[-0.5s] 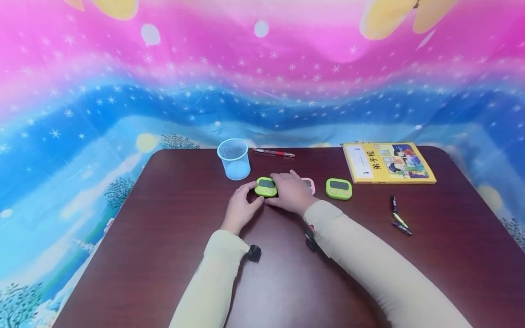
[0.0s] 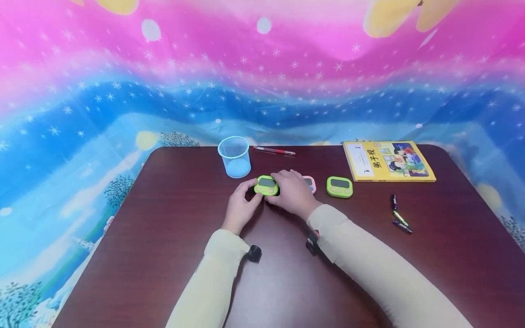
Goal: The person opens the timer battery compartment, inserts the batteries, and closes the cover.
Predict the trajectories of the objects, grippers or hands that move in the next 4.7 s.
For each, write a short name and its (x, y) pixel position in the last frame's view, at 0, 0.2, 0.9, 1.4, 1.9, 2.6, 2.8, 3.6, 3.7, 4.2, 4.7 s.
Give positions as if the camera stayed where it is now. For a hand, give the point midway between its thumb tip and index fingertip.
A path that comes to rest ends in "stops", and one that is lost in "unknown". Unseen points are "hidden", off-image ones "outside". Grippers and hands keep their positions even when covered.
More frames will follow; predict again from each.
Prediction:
green digital timer: (267, 186) (268, 187) (291, 201) (301, 217) (304, 214) (305, 212) (308, 217) (319, 242) (318, 239) (313, 216) (320, 218)
green battery cover: hidden hidden hidden (298, 225) (302, 223) (307, 222) (315, 224) (327, 240) (326, 236) (315, 207) (321, 208)
left hand: (262, 186) (263, 187) (291, 203) (305, 217) (303, 211) (301, 209) (302, 212) (313, 235) (313, 233) (306, 215) (313, 220)
right hand: (271, 187) (272, 187) (290, 201) (297, 217) (309, 212) (314, 211) (316, 210) (315, 230) (315, 227) (323, 205) (322, 207)

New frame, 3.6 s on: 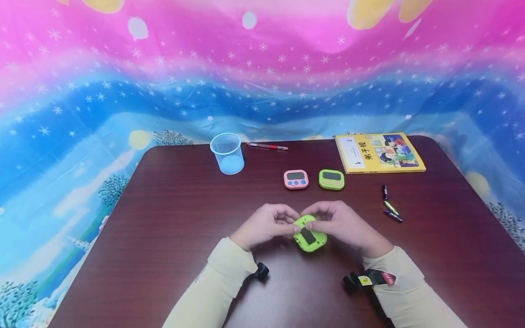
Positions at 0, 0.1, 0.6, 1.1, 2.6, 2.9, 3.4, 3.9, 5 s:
green digital timer: (309, 233) (308, 231) (303, 209) (310, 210) (310, 213) (306, 211) (290, 199) (282, 196) (285, 197)
green battery cover: (317, 231) (316, 228) (306, 200) (311, 200) (311, 199) (308, 199) (315, 203) (317, 221) (329, 236)
left hand: (304, 227) (303, 225) (297, 207) (304, 213) (308, 209) (304, 206) (287, 196) (279, 192) (282, 194)
right hand: (306, 222) (306, 219) (314, 198) (312, 199) (316, 201) (317, 202) (325, 203) (326, 224) (338, 243)

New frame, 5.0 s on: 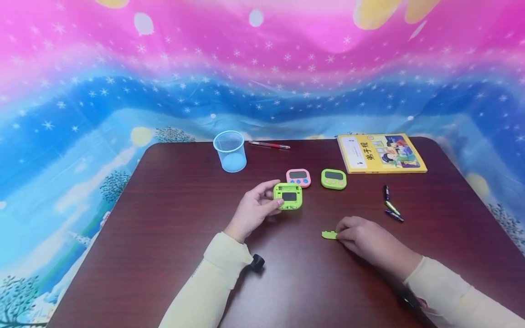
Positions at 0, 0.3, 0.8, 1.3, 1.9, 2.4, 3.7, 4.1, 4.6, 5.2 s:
green digital timer: (288, 196) (287, 196) (288, 195) (287, 194) (288, 196) (289, 197) (304, 210) (304, 210) stops
black battery: (386, 192) (386, 192) (386, 192) (386, 192) (381, 189) (366, 187) (305, 202) (303, 204) (298, 201) (301, 205)
left hand: (285, 193) (285, 192) (285, 192) (284, 192) (285, 192) (287, 193) (303, 206) stops
right hand: (340, 242) (342, 239) (362, 216) (382, 194) (387, 194) (372, 188) (315, 204) (310, 206) stops

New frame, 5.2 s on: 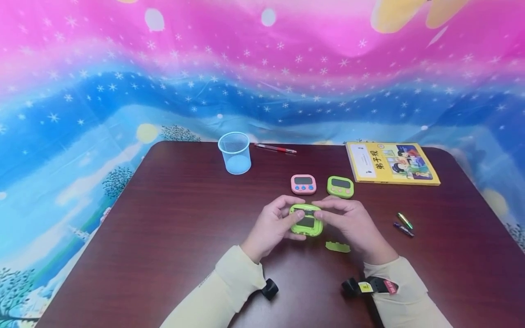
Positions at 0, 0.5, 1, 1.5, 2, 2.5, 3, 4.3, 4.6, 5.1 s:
green digital timer: (306, 220) (306, 222) (308, 216) (304, 212) (304, 212) (305, 213) (305, 213) (321, 236) stops
green battery cover: (338, 247) (338, 247) (338, 247) (338, 247) (335, 245) (335, 245) (332, 233) (326, 218) (323, 224) (320, 227)
black battery: (308, 212) (308, 215) (308, 208) (305, 203) (305, 203) (306, 204) (306, 204) (323, 228) (321, 229) hidden
left hand: (309, 210) (311, 213) (311, 212) (306, 207) (306, 208) (307, 209) (307, 209) (324, 232) stops
right hand: (316, 210) (316, 211) (323, 210) (335, 236) (337, 249) (337, 249) (338, 236) (334, 220) (329, 224) (327, 229)

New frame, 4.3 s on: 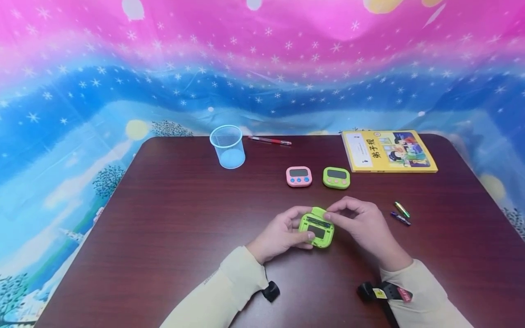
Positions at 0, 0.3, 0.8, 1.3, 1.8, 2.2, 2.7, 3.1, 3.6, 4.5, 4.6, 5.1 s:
green digital timer: (317, 231) (316, 230) (314, 231) (313, 233) (309, 224) (307, 222) (308, 222) (307, 215) (305, 216) (309, 215) (309, 216) (313, 219)
green battery cover: (321, 212) (318, 218) (315, 222) (314, 224) (309, 215) (308, 213) (308, 213) hidden hidden hidden hidden hidden
left hand: (319, 226) (319, 225) (319, 225) (316, 220) (309, 211) (308, 211) (308, 211) (306, 207) (303, 213) (307, 215) stops
right hand: (329, 214) (324, 218) (322, 223) (319, 225) (318, 214) (313, 213) (313, 213) (313, 214) (310, 220) (315, 217) (316, 218) (318, 223)

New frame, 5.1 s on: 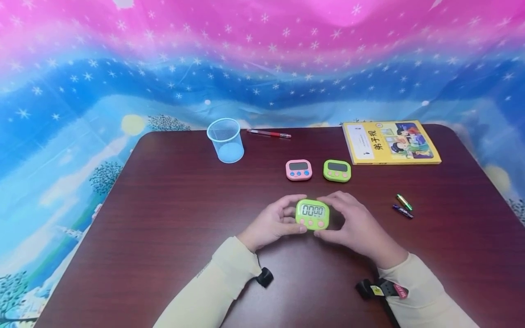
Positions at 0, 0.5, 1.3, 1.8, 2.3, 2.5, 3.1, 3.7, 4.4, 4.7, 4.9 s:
green digital timer: (313, 214) (323, 203) (286, 171) (266, 169) (256, 168) stops
left hand: (309, 214) (313, 222) (310, 225) (303, 221) (302, 221) (302, 221) (302, 221) (303, 221) (303, 221) (301, 216) (298, 210)
right hand: (318, 219) (328, 207) (293, 174) (272, 170) (262, 169) (262, 168) (268, 170) (294, 171) (302, 172) (302, 174) (302, 176)

